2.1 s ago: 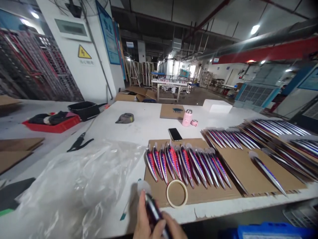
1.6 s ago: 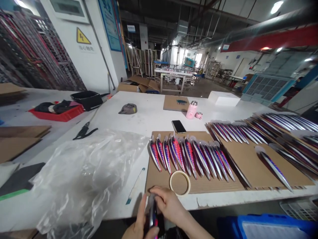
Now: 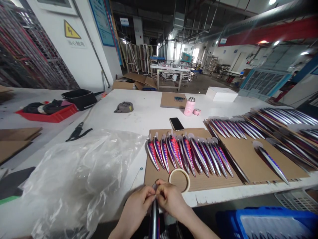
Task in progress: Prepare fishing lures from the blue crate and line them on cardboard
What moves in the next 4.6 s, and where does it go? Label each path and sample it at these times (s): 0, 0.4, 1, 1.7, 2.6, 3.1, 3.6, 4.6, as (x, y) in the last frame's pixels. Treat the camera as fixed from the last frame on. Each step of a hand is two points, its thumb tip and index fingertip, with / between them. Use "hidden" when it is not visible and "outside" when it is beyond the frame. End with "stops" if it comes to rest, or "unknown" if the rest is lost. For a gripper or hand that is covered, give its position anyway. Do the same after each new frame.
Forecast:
purple and red striped fishing lure: (155, 218) (155, 219) (155, 218) (154, 218) (154, 217) (161, 177) (165, 150) (166, 150)
roll of masking tape: (179, 181) (179, 181) (179, 181) (179, 181) (179, 181) (179, 181) (179, 181) (179, 193)
right hand: (160, 196)/(156, 199) (161, 197)/(156, 200) (160, 196)/(156, 200) (157, 197)/(157, 200) (159, 194)/(155, 197) (168, 195)/(164, 179) (190, 204)/(183, 193) (178, 207)/(173, 199)

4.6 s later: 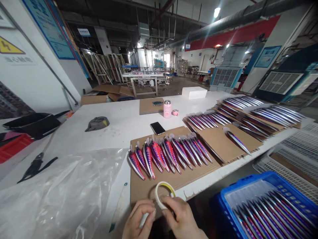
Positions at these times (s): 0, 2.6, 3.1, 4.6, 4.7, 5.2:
purple and red striped fishing lure: (238, 141) (166, 191) (140, 232) (146, 237) stops
roll of masking tape: (165, 196) (166, 182) stops
left hand: (152, 210)/(154, 214) (141, 204)/(128, 190) unknown
right hand: (166, 210)/(159, 204) (172, 205)/(170, 190) (144, 212)/(132, 213) (147, 207)/(143, 215) stops

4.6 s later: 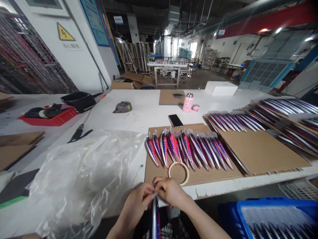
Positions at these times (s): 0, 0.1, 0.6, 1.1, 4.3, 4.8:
purple and red striped fishing lure: (155, 216) (155, 217) (155, 217) (155, 218) hidden (187, 228)
white wiping cloth: (5, 179) (5, 179) (5, 179) (5, 179) hidden outside

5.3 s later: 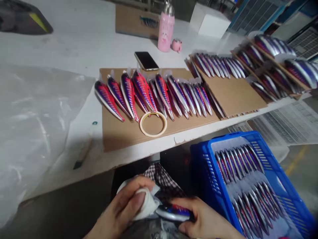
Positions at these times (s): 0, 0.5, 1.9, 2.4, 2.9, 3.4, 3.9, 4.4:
purple and red striped fishing lure: (174, 212) (170, 224) (167, 228) (166, 229) stops
white wiping cloth: (143, 199) (137, 204) (138, 199) (136, 201) (136, 202) stops
left hand: (143, 191)/(149, 186) (143, 212)/(147, 207) (148, 223)/(150, 224) (148, 229)/(150, 225) (148, 225)/(149, 225) (152, 224)/(153, 223) (148, 228)/(150, 226) (145, 231)/(147, 229)
right hand: (185, 231)/(170, 220) (183, 238)/(176, 235) (182, 236)/(179, 233) (182, 236)/(180, 231) (182, 238)/(180, 234) stops

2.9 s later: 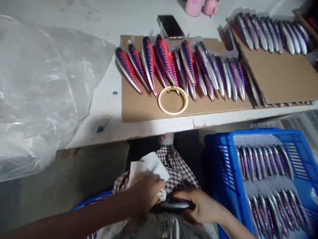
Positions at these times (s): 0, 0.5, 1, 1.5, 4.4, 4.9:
purple and red striped fishing lure: (175, 205) (175, 204) (175, 205) (174, 205) (204, 149) (193, 53)
right hand: (189, 215)/(188, 211) (187, 214)/(187, 210) (187, 212)/(188, 210) (187, 214)/(187, 211) (206, 158)/(202, 142) (203, 75)/(202, 47)

